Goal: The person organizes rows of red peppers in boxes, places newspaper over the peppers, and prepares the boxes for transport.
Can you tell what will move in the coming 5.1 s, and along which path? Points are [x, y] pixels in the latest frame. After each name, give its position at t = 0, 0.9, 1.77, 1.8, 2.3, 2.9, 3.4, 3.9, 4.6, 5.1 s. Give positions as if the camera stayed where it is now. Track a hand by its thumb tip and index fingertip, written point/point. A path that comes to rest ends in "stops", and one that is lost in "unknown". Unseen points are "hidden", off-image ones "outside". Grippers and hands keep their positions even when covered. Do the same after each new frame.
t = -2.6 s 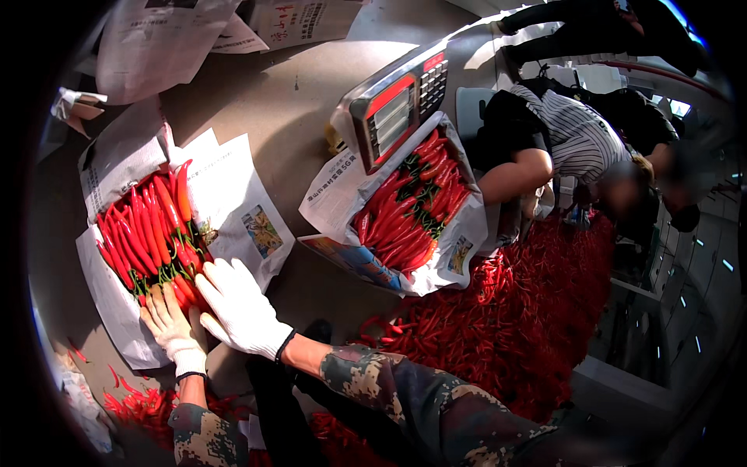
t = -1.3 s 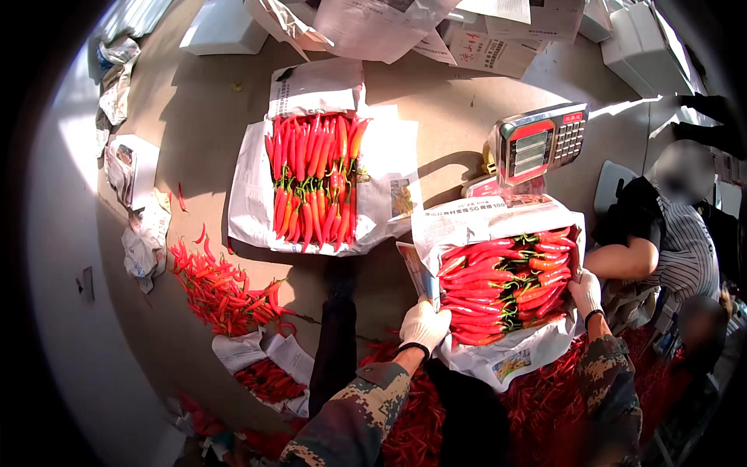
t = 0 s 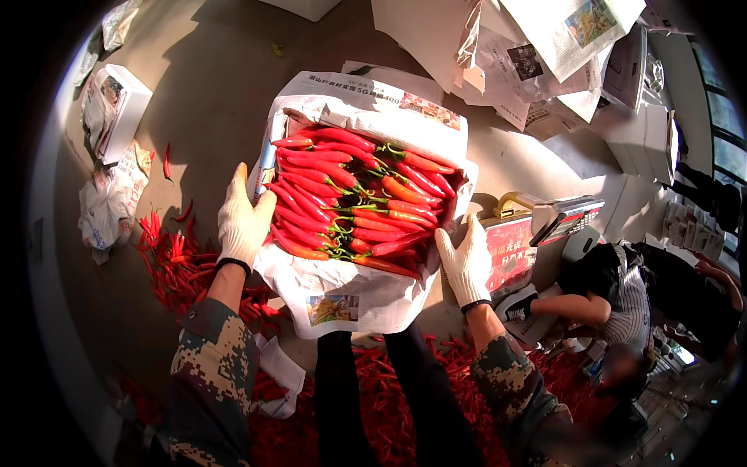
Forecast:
newspaper-lined foam box of red peppers: [360, 204] [362, 201] [349, 206] [357, 206] [371, 197] [368, 193] [364, 195] [365, 193] [381, 183] [378, 190]
left hand: [262, 200]/[247, 176] [220, 214]/[232, 218] [184, 238]/[192, 228] [198, 242]/[205, 233] [346, 227]/[343, 187] [366, 243]/[369, 207] [365, 239]/[357, 225] [371, 243]/[369, 200] [403, 263]/[376, 221] [366, 332]/[345, 301]
right hand: [431, 235]/[457, 223] [477, 224]/[461, 228] [466, 285]/[475, 271] [457, 288]/[469, 272] [363, 266]/[363, 242] [469, 115]/[462, 115] [450, 255]/[453, 253] [492, 205]/[494, 192] [456, 220]/[472, 209] [446, 262]/[458, 250]

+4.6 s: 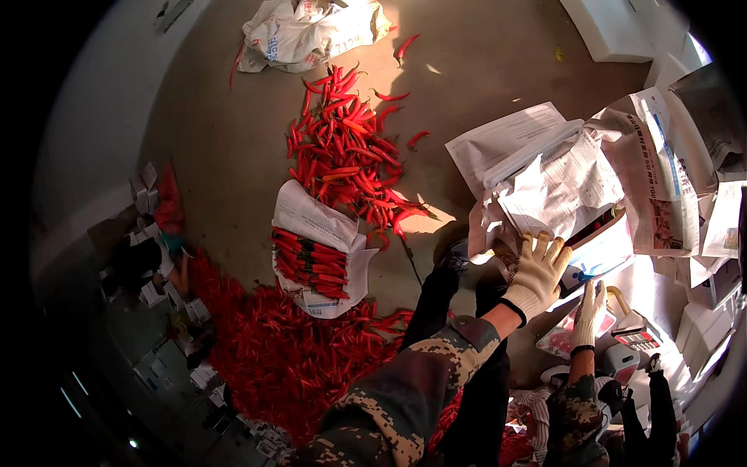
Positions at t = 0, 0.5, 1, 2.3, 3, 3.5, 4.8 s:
newspaper-lined foam box of red peppers: [566, 216] [559, 218] [553, 218] [538, 222] [535, 223] [539, 217] [546, 223]
left hand: [552, 286]/[559, 244] [491, 316]/[497, 282] [533, 237]/[544, 200] [449, 283]/[445, 276] [402, 227]/[413, 228] [425, 232]/[432, 233] [453, 262]/[475, 231]
right hand: [585, 280]/[594, 279] [567, 305]/[573, 301] [565, 269]/[593, 259] [560, 234]/[576, 205] [559, 231]/[573, 204] [559, 229]/[573, 202] [566, 229]/[579, 204]

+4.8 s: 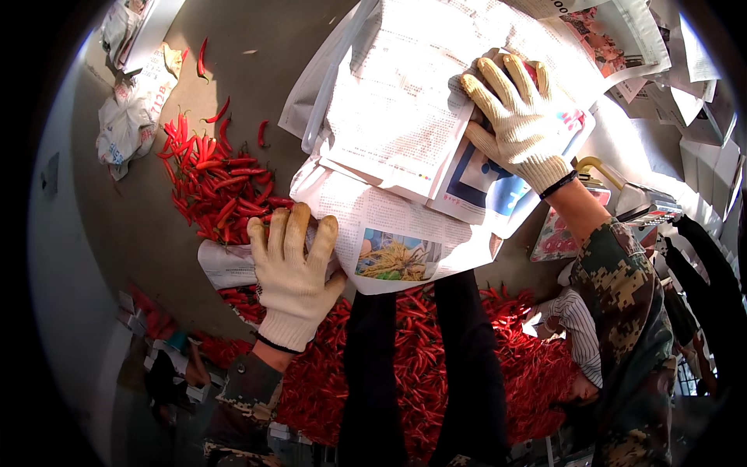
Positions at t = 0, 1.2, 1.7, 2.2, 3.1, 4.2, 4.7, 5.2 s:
newspaper-lined foam box of red peppers: [444, 128] [428, 136] [457, 115] [470, 93] [496, 118] [540, 132] [541, 115] [513, 111]
left hand: [329, 257]/[315, 215] [381, 288]/[369, 267] [409, 280]/[401, 271] [450, 214]/[448, 214] [437, 143]/[444, 131] [448, 166]/[484, 128] [456, 147]/[485, 106] [402, 172]/[422, 153]
right hand: [469, 124]/[465, 80] [455, 127]/[451, 82] [460, 131]/[463, 80] [421, 158]/[408, 116] [479, 245]/[463, 230] [506, 222]/[507, 219] [638, 69]/[632, 57] [513, 210]/[511, 205]

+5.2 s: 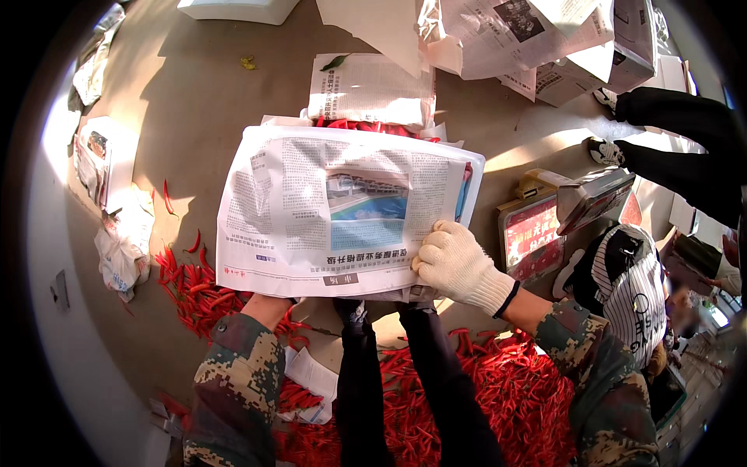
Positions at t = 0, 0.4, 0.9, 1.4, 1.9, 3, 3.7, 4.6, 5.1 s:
newspaper-lined foam box of red peppers: [350, 210] [346, 215] [358, 209] [353, 211] [406, 248] [453, 237] stops
left hand: [326, 271]/[333, 252] [245, 320]/[203, 284] [266, 232]/[250, 207] [255, 252]/[244, 221] [334, 298]/[312, 271] [367, 338]/[343, 304] [331, 308]/[316, 292] [383, 340]/[376, 315] [321, 377]/[313, 362]
right hand: [429, 271]/[425, 268] [421, 283]/[424, 270] [426, 240]/[461, 219] [426, 249]/[449, 224] [477, 283]/[493, 266] [512, 295]/[550, 274] [435, 348]/[476, 317] [309, 415]/[323, 394] [322, 433]/[333, 409]

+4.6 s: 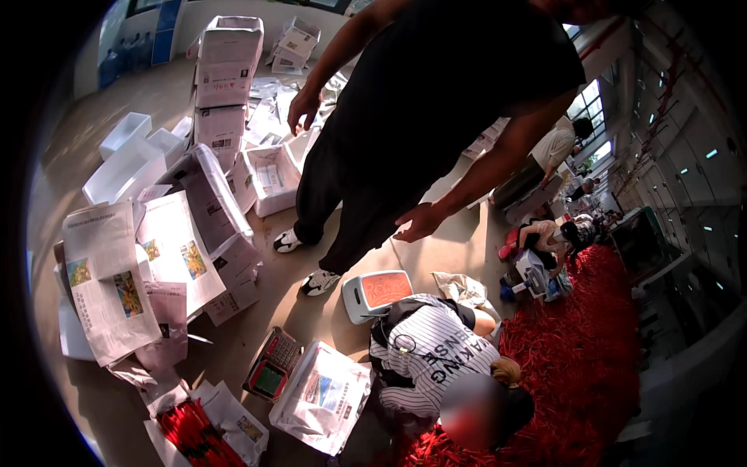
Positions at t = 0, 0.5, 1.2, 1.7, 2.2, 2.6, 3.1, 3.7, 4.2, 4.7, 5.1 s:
newspaper-lined foam box of red peppers: [323, 395] [323, 395] [323, 395] [323, 395] [317, 403] [335, 406] [332, 445] outside hidden hidden hidden
left hand: [345, 460]/[333, 456] outside outside outside [320, 436]/[292, 443] [330, 439]/[335, 443] outside outside unknown
right hand: outside outside outside outside [334, 372]/[349, 349] [350, 369]/[356, 362] [356, 404]/[359, 401] [248, 463]/[256, 449] unknown

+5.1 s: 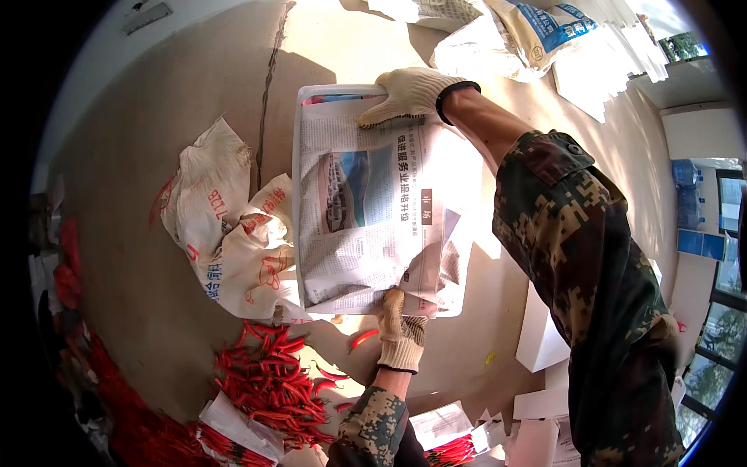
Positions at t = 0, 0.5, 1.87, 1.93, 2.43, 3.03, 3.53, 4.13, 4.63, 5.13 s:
newspaper-lined foam box of red peppers: [379, 201] [415, 209] [431, 318] [431, 318] [431, 318] [431, 318] hidden hidden hidden hidden
newspaper-lined foam box of red peppers: [449, 448] [449, 448] [449, 448] [449, 448] [437, 456] [426, 462] outside outside outside outside
left hand: [395, 293]/[395, 285] [407, 288]/[422, 286] outside outside [389, 455]/[387, 453] [388, 456]/[385, 453] outside/[413, 463] outside outside outside
right hand: [363, 130]/[385, 104] [415, 237]/[436, 192] outside outside [474, 452]/[476, 445] outside/[455, 462] outside outside outside outside

